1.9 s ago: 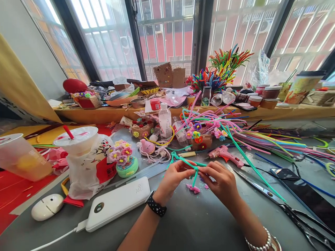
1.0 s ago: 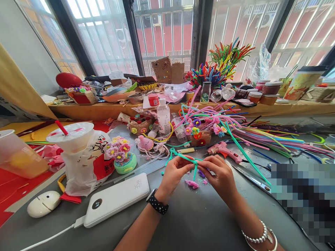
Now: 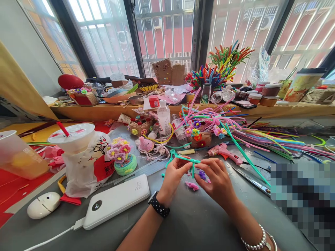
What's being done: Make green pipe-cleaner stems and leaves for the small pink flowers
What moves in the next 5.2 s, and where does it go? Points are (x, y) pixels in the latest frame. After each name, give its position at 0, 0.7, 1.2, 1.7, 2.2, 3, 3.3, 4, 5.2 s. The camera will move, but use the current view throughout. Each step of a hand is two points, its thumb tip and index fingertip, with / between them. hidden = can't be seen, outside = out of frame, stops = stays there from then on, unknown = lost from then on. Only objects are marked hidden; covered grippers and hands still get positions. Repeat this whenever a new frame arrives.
green pipe-cleaner stem with twisted knot: (193, 162) (192, 161) (194, 163) (198, 172) (194, 162) (192, 162) (194, 162) (194, 164) (198, 172)
left hand: (193, 163)/(191, 160) (193, 164)/(190, 160) (192, 166)/(198, 161) (197, 172)/(199, 167) (194, 165)/(192, 160) (195, 165)/(192, 161) (195, 165)/(194, 162) (193, 166)/(197, 162) (200, 174)/(202, 166)
right hand: (197, 173)/(195, 168) (200, 173)/(195, 172) (200, 174)/(197, 173) (204, 167)/(205, 171) (201, 165)/(202, 161) (203, 170)/(191, 159) (202, 168)/(193, 156) (201, 166)/(194, 163) (196, 170)/(197, 180)

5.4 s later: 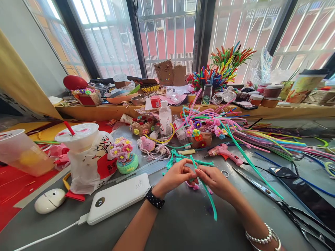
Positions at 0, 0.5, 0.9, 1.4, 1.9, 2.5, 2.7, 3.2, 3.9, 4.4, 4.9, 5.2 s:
green pipe-cleaner stem with twisted knot: (198, 172) (199, 169) (199, 168) (201, 166) (196, 165) (190, 158) (193, 159) (197, 164) (196, 165) (197, 166) (199, 170) (200, 168)
left hand: (199, 173)/(198, 166) (198, 172)/(196, 166) (196, 172)/(199, 174) (197, 171)/(197, 172) (194, 168)/(195, 168) (187, 159)/(187, 161) (190, 161)/(191, 160) (195, 163)/(196, 165) (199, 169)/(200, 167) (196, 171)/(199, 174) (199, 173)/(196, 173) (196, 172)/(195, 178)
right hand: (196, 170)/(197, 182) (197, 166)/(200, 178) (198, 166)/(201, 176) (200, 163)/(206, 174) (198, 166)/(201, 175) (206, 186)/(203, 188) (202, 164)/(199, 171) (199, 166)/(197, 167) (200, 167)/(197, 169) (197, 168)/(197, 174) (197, 167)/(201, 178) (198, 166)/(202, 177)

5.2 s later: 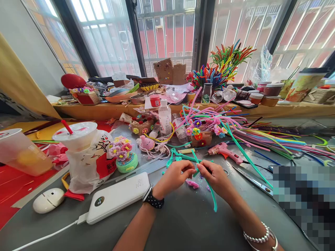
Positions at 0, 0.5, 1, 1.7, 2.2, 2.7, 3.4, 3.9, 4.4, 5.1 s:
green pipe-cleaner stem with twisted knot: (199, 167) (202, 164) (201, 166) (195, 163) (193, 163) (198, 169) (200, 165) (199, 165) (199, 165) (194, 173)
left hand: (196, 170)/(195, 177) (200, 169)/(197, 178) (200, 171)/(196, 177) (196, 166)/(194, 161) (195, 165)/(193, 167) (197, 172)/(198, 173) (198, 170)/(199, 175) (196, 167)/(196, 170) (196, 168)/(196, 170) (198, 179)/(195, 176)
right hand: (198, 165)/(202, 176) (201, 162)/(207, 172) (201, 162)/(205, 173) (196, 166)/(196, 169) (197, 165)/(195, 169) (196, 166)/(200, 178) (199, 162)/(202, 173) (197, 164)/(203, 175) (198, 162)/(201, 174) (194, 169)/(196, 181)

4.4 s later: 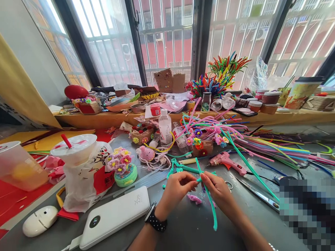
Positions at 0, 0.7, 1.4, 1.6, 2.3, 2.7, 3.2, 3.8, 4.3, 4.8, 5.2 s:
green pipe-cleaner stem with twisted knot: (202, 178) (197, 187) (196, 180) (194, 177) (184, 169) (181, 167) (177, 164) (180, 166) (182, 163) (189, 168) (191, 169)
short green pipe cleaner: hidden (200, 172) (200, 172) (200, 172) (200, 172) (200, 172) (197, 168) (219, 162) (192, 179) (194, 182) (197, 183)
left hand: (199, 182)/(199, 184) (201, 194)/(198, 191) (198, 181)/(197, 180) (195, 179)/(194, 177) (188, 170)/(186, 169) (185, 167)/(183, 166) (180, 164)/(176, 161) (184, 167)/(177, 162) (183, 166)/(179, 166) (190, 172)/(189, 169) (191, 172)/(189, 168)
right hand: (201, 175)/(204, 188) (197, 183)/(199, 195) (201, 179)/(201, 188) (207, 173)/(208, 183) (241, 149)/(240, 150) (224, 163)/(225, 165) (201, 167)/(200, 168) (215, 157)/(214, 158) (195, 174)/(193, 176) (193, 171)/(191, 174) (193, 170)/(192, 175)

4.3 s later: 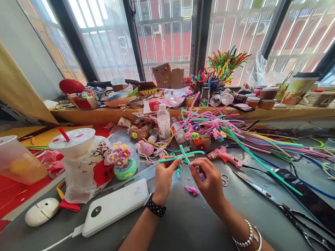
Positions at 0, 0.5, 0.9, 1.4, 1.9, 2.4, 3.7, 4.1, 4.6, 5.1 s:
green pipe-cleaner stem with twisted knot: (180, 157) (187, 161) (189, 163) (190, 163) (189, 163) stops
short green pipe cleaner: (189, 163) (190, 167) (193, 168) (193, 168) (190, 170) (186, 172) (187, 169) (185, 169) (184, 169) (178, 165)
left hand: (181, 160)/(178, 159) (188, 165)/(187, 163) (189, 165)/(187, 161) (190, 166)/(188, 162) (191, 166)/(187, 162) (193, 169)/(187, 163) (189, 166)/(191, 158) (189, 166)/(190, 160) (189, 165)/(188, 162) (189, 166)/(187, 161)
right hand: (192, 167)/(191, 168) (191, 164)/(189, 167) (191, 163)/(190, 168) (193, 162)/(192, 153) (192, 164)/(188, 156) (193, 163)/(188, 157) (191, 171)/(187, 156) (191, 170)/(187, 157) (190, 172)/(186, 158) (188, 172)/(183, 160)

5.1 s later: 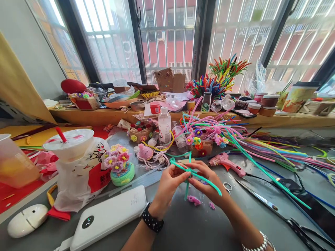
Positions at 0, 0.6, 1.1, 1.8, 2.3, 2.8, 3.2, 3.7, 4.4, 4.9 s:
short green pipe cleaner: (188, 174) (190, 176) (189, 178) (189, 178) (195, 182) (193, 182) (187, 177) (189, 179) (190, 177) (194, 177)
right hand: (190, 180)/(185, 166) (191, 177)/(184, 166) (191, 177)/(183, 166) (197, 172)/(192, 170) (196, 172)/(193, 173) (195, 174)/(192, 173) (194, 176)/(186, 165) (197, 168)/(191, 167) (197, 166)/(194, 170) (198, 166)/(196, 169)

